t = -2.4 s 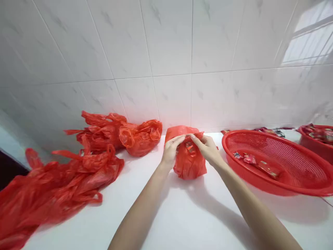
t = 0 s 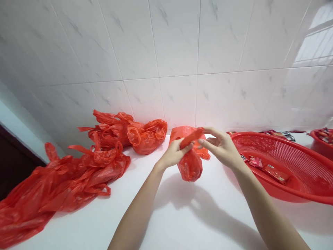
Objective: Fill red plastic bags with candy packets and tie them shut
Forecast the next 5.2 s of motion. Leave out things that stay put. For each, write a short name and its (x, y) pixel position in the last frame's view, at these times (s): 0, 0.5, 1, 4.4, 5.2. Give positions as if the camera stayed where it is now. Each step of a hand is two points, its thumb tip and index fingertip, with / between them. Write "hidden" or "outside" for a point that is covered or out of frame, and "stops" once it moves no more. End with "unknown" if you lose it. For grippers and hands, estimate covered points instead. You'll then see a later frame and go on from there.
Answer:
red plastic bag: (190, 161) (134, 169) (80, 176) hidden hidden
red plastic bag: hidden hidden hidden (186, 164) (176, 172)
right hand: (198, 138)/(196, 131) (205, 139)/(202, 139) (186, 207)/(180, 194) unknown

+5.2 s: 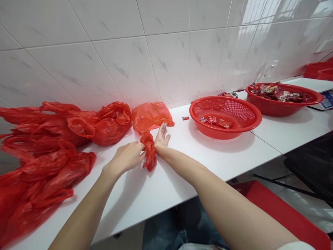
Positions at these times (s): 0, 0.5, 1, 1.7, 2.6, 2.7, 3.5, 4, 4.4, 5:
red plastic bag: (149, 151) (141, 156) (141, 156) (152, 153) (161, 136) (159, 135) (164, 134) (171, 145) (160, 151) (159, 143)
left hand: (145, 153)/(143, 159) (285, 248)/(269, 240) (186, 161)/(187, 164) (142, 145)/(144, 147) (127, 140)/(122, 141) (118, 141)/(113, 141) (132, 132)/(128, 130) (152, 151)/(161, 147) (142, 159)/(146, 159) (140, 164)/(147, 165)
right hand: (162, 128)/(164, 122) (172, 131)/(172, 126) (163, 141)/(160, 139) (155, 148)/(153, 145) (179, 121)/(183, 122) (180, 120)/(183, 121) (169, 136)/(168, 136) (167, 151)/(166, 133) (171, 160)/(162, 133) (175, 125)/(178, 121)

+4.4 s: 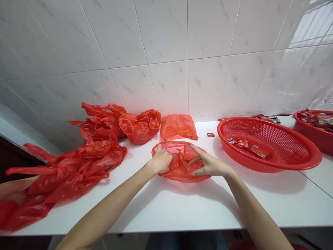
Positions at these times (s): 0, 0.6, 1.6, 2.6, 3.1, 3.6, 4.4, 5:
red plastic bag: (181, 162) (182, 154) (180, 158) (189, 160) (186, 151) (198, 168) stops
bunch of red candy packets: (249, 147) (249, 147) (249, 147) (249, 147) (249, 147) (249, 147) (232, 140) (217, 120)
left hand: (164, 165)/(167, 165) (162, 169)/(168, 171) (152, 176)/(159, 175) (171, 166)/(173, 170) (180, 166)/(184, 169) (185, 177)/(189, 175) (183, 178)/(186, 178) (181, 181)/(189, 181)
right hand: (193, 175)/(187, 145) (204, 140)/(207, 137) (222, 138)/(222, 131) (202, 164)/(202, 160) (211, 158)/(202, 149) (237, 146)/(244, 141) (231, 146)/(224, 144) (221, 117)/(220, 124)

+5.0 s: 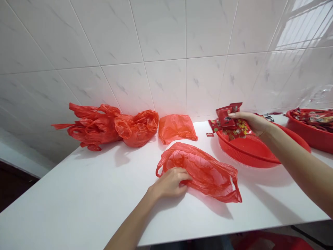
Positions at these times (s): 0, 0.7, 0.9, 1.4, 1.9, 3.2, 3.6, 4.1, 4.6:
red plastic bag: (200, 172) (195, 165) (193, 164) (194, 165) (190, 168) (187, 167) stops
bunch of red candy packets: (229, 122) (186, 165) (189, 166) (192, 165) (188, 167) (183, 165) (184, 165) stops
left hand: (185, 186)/(193, 185) (192, 187)/(195, 185) (191, 177)/(193, 178) (188, 166)/(190, 162) (183, 168)/(187, 158) (188, 159)/(188, 160) (187, 158)/(190, 163) (185, 160)/(185, 163) (181, 178)/(186, 172)
right hand: (225, 118)/(223, 125) (199, 162)/(183, 151) (201, 166)/(187, 154) (200, 155)/(197, 155) (197, 160)/(195, 159) (188, 160)/(194, 165) (190, 159)/(196, 163) (189, 159)/(191, 166) (196, 160)/(192, 159)

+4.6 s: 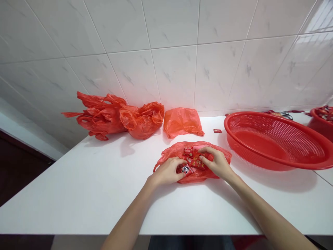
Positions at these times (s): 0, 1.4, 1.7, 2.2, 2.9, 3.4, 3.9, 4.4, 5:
red plastic bag: (193, 162) (193, 162) (193, 162) (193, 162) (193, 162) (193, 162) (190, 159) (191, 159) (190, 169)
bunch of red candy packets: (191, 162) (190, 162) (189, 161) (189, 160) (190, 162) (187, 156) (187, 156) (187, 156) hidden
left hand: (185, 173)/(190, 167) (190, 154)/(191, 159) (189, 151)/(192, 154) (187, 151)/(189, 148) (189, 155)/(192, 155) (179, 152)/(179, 145) (166, 147)/(172, 141) (162, 148)/(160, 143) (159, 116)/(155, 104)
right hand: (201, 156)/(197, 154) (193, 161)/(197, 167) (189, 168)/(189, 169) (189, 168)/(191, 173) (190, 167)/(195, 173) (196, 160)/(193, 158) (210, 149)/(208, 142) (218, 144)/(216, 134) (227, 111)/(227, 105)

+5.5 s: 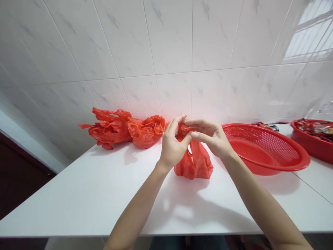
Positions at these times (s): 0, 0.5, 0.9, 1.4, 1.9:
red plastic bag: (193, 160) (186, 160) (189, 154) (192, 155) (185, 158)
left hand: (194, 132)/(187, 116) (189, 128)/(185, 115) (168, 128)/(163, 118) (181, 145)/(170, 129) (169, 140)/(167, 139)
right hand: (191, 132)/(186, 124) (188, 146)/(186, 148) (205, 136)/(203, 138) (211, 136)/(207, 140) (209, 136)/(207, 143)

